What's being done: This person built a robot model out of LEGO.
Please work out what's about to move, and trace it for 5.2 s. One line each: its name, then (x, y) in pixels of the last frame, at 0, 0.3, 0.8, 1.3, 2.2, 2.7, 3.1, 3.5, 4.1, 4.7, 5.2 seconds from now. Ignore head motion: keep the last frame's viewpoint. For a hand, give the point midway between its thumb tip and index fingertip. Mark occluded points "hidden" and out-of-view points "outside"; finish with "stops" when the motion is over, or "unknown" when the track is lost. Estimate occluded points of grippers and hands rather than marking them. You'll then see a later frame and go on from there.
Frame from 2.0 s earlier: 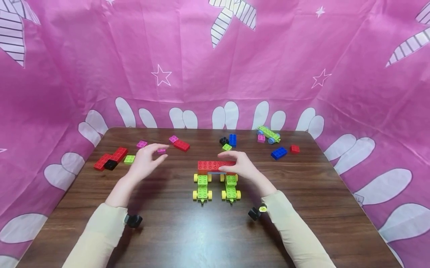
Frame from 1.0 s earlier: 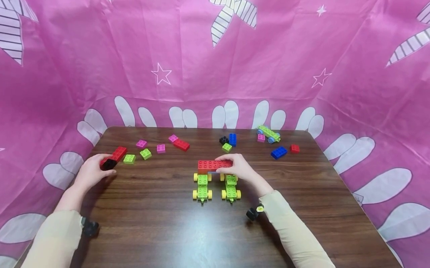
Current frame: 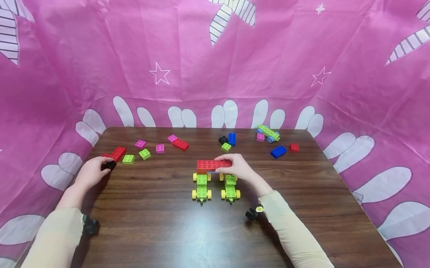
black square LEGO brick: (109, 165) (110, 167) (111, 168) (111, 168) (141, 149) (168, 148) (186, 152) (195, 158) stops
left hand: (112, 166) (114, 168) (115, 169) (115, 169) (145, 150) (175, 148) (194, 153) (203, 160) stops

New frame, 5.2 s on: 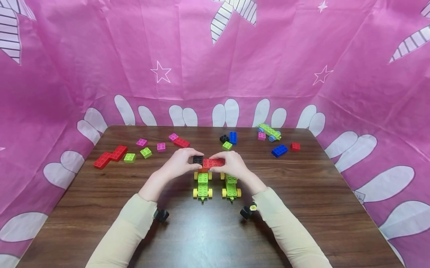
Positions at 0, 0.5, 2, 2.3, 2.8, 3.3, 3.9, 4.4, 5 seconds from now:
left hand: (206, 162) (206, 162) (207, 163) (212, 161) (221, 161) (225, 164) stops
right hand: (213, 165) (213, 165) (214, 163) (221, 152) (230, 138) (228, 133) (227, 137) (226, 137) (223, 137)

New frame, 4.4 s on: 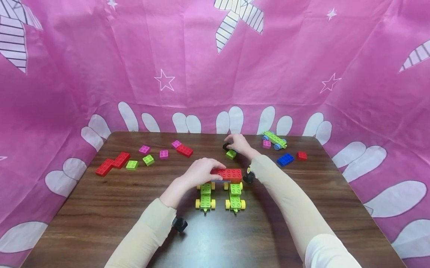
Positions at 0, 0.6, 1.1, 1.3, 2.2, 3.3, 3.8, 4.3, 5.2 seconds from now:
black square LEGO brick: (226, 147) (224, 146) (223, 146) (223, 146) (225, 146) (243, 157) (245, 165) (245, 170) (242, 170)
left hand: (229, 176) (229, 175) (229, 175) (229, 175) (229, 175) (229, 174) (237, 176) stops
right hand: (230, 144) (227, 145) (226, 146) (225, 146) (227, 146) (244, 158) (246, 167) (246, 171) (243, 173)

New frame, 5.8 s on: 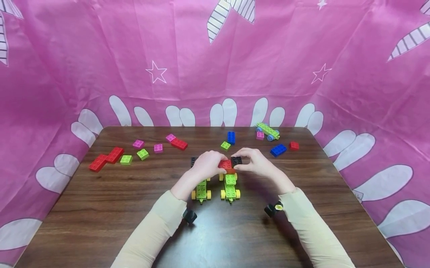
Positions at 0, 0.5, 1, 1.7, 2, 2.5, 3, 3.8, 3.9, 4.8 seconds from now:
left hand: (232, 168) (232, 168) (232, 168) (230, 166) (224, 167) (219, 167) stops
right hand: (237, 164) (237, 164) (237, 164) (237, 164) (241, 156) (240, 144) (234, 143) (229, 146) (228, 146) (229, 150)

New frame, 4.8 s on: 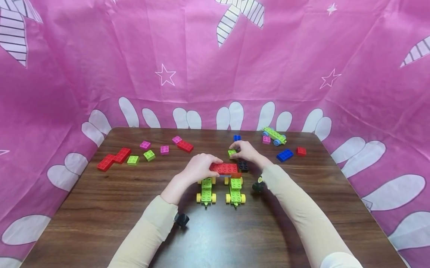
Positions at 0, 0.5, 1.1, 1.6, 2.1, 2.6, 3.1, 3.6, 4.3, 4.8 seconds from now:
lime green square LEGO brick: (232, 153) (232, 154) (234, 150) (231, 146) (221, 157) (218, 163) stops
left hand: (226, 170) (225, 169) (222, 170) (218, 171) stops
right hand: (234, 153) (235, 155) (236, 151) (233, 149) (222, 160) (219, 165) stops

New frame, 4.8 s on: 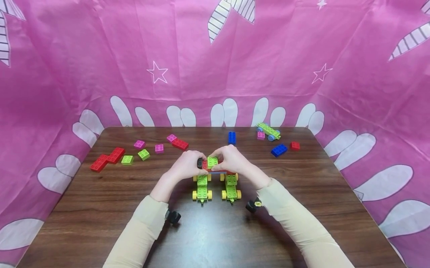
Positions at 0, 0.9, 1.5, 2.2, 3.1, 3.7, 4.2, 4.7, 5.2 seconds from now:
left hand: (212, 168) (211, 169) (211, 168) (212, 168) (210, 161) (182, 150) (141, 145) (130, 156) (131, 160)
right hand: (213, 165) (213, 166) (214, 166) (213, 166) (222, 161) (229, 163) stops

